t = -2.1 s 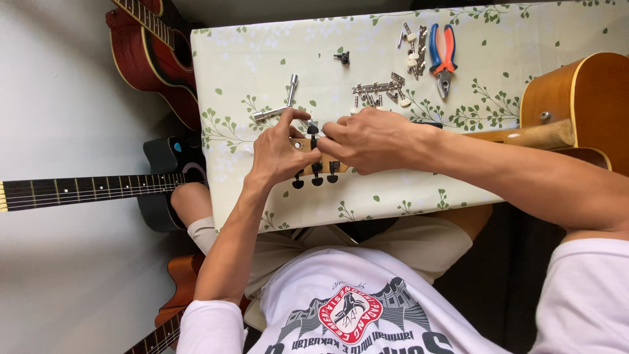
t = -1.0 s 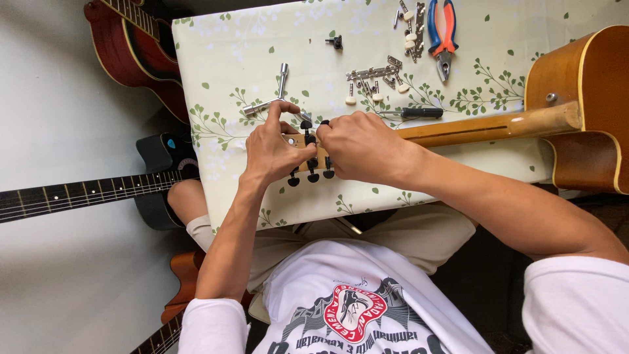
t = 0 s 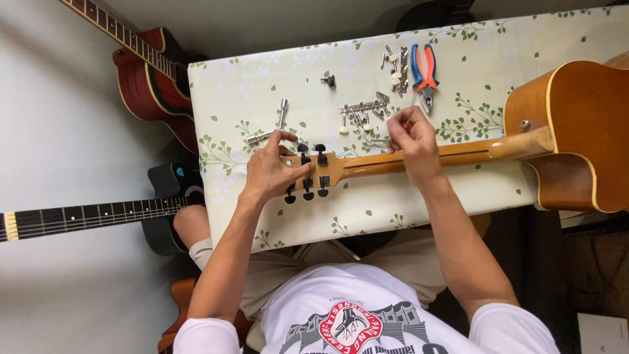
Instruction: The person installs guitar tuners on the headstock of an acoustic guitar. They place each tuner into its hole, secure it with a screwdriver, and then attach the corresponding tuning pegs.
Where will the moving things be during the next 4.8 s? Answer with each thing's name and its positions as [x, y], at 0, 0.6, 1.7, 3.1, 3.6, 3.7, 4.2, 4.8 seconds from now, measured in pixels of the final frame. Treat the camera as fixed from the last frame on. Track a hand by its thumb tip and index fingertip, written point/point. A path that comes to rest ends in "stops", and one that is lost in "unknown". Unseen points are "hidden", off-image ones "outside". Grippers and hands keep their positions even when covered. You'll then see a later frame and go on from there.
small red-handled screwdriver: [406, 126] [331, 64] [332, 105] [349, 86] [336, 82] [335, 82] [347, 118] [347, 188]
black guitar tuner: [329, 81] [328, 80] [307, 136] [285, 164] stops
left hand: [306, 167]/[293, 141] [287, 158]/[275, 151] [293, 140]/[291, 124] [283, 157]/[280, 150] [285, 157]/[280, 153] [284, 157]/[279, 154] [288, 157]/[289, 156] [318, 187]/[319, 183]
right hand: [393, 119]/[392, 122] [332, 79]/[332, 77] [315, 144]/[309, 133] [345, 98]/[345, 95] [340, 89]/[342, 88] [337, 92]/[341, 90] [319, 129]/[318, 126] [321, 188]/[319, 186]

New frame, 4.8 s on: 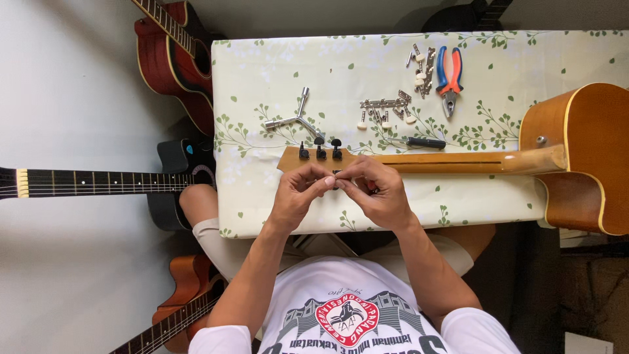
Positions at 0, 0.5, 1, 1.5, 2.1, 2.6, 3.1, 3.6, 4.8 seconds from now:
small red-handled screwdriver: [366, 184] [331, 179] [330, 181] [331, 182] hidden hidden hidden hidden hidden
left hand: [335, 179]/[336, 175] [318, 175]/[320, 175] [320, 176]/[321, 176] [323, 177]/[321, 177] [320, 184]/[323, 186] [290, 153]/[289, 146] [303, 154]/[306, 141] [302, 155]/[305, 142] [309, 162]/[311, 156]
right hand: [339, 181]/[337, 178] [350, 190]/[331, 169] [350, 199]/[332, 179] [353, 201]/[332, 181] [349, 204]/[327, 185] [347, 173]/[327, 164] [326, 156]/[319, 153] [320, 156]/[316, 154] [295, 158]/[302, 143]

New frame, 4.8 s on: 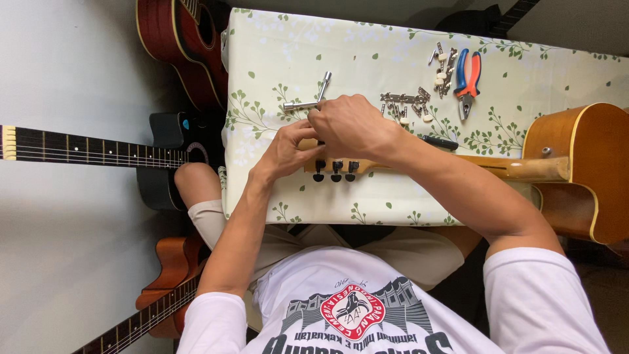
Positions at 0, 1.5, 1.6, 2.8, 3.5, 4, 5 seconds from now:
honey-brown acoustic guitar: [529, 169] [530, 170] [530, 169] [532, 169] [533, 169] [532, 164] [539, 153]
left hand: [328, 148]/[331, 142] [325, 150]/[329, 127] [327, 150]/[329, 127] [322, 151]/[316, 135] [322, 150]/[319, 129] [321, 149]/[316, 124] [324, 145]/[316, 119]
right hand: [318, 142]/[326, 128] [350, 140]/[347, 134] [344, 137]/[347, 130] [363, 144]/[356, 138] [355, 147]/[349, 139] [356, 146]/[350, 140] [357, 141]/[348, 133]

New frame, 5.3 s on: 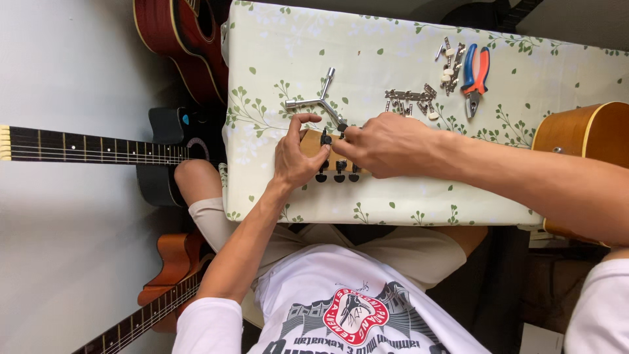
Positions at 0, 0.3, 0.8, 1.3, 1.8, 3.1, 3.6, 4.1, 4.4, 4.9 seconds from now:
honey-brown acoustic guitar: [550, 148] [551, 146] [549, 150] [553, 152] [548, 156] [543, 145] [535, 161] [549, 169] [552, 173] [555, 174]
small red-handled screwdriver: [341, 140] [340, 140] [342, 141] [346, 139] [343, 140] hidden [339, 139] [407, 100] [401, 89] [391, 94]
black guitar tuner: [325, 139] [327, 137] [328, 133] [337, 134] [333, 137] [329, 124] [334, 115] [359, 134] [393, 160] [393, 160]
right hand: [367, 150]/[348, 148] [367, 140]/[351, 132] [360, 145]/[351, 139] [355, 138]/[355, 132] [352, 136]/[349, 136] [368, 148]/[353, 147] [365, 146]/[353, 142] [416, 103]/[408, 96] [406, 97]/[403, 90] [395, 107]/[393, 99]

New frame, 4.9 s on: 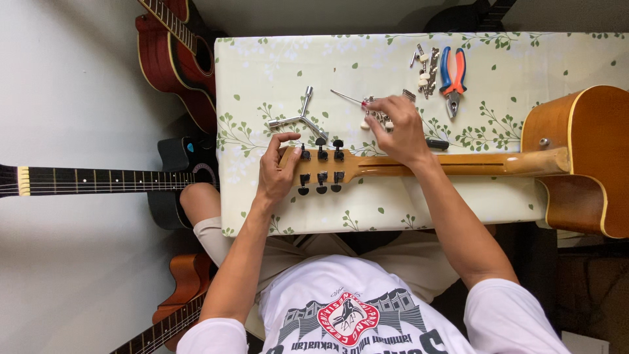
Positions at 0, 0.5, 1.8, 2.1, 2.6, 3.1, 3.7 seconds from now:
honey-brown acoustic guitar: [528, 163] [532, 163] outside [623, 167] [550, 141] [543, 155] [556, 154]
left hand: [296, 151]/[299, 138] [294, 149]/[296, 137] [266, 165]/[283, 161] [263, 175]/[277, 166] [276, 181]/[285, 174] [284, 176]/[294, 168] [289, 177]/[299, 164]
right hand: [367, 115]/[365, 108] [341, 177]/[354, 157] [551, 172]/[551, 165] [528, 164]/[527, 151] [466, 137]/[478, 140] [481, 152]/[473, 149] [462, 168]/[461, 141]

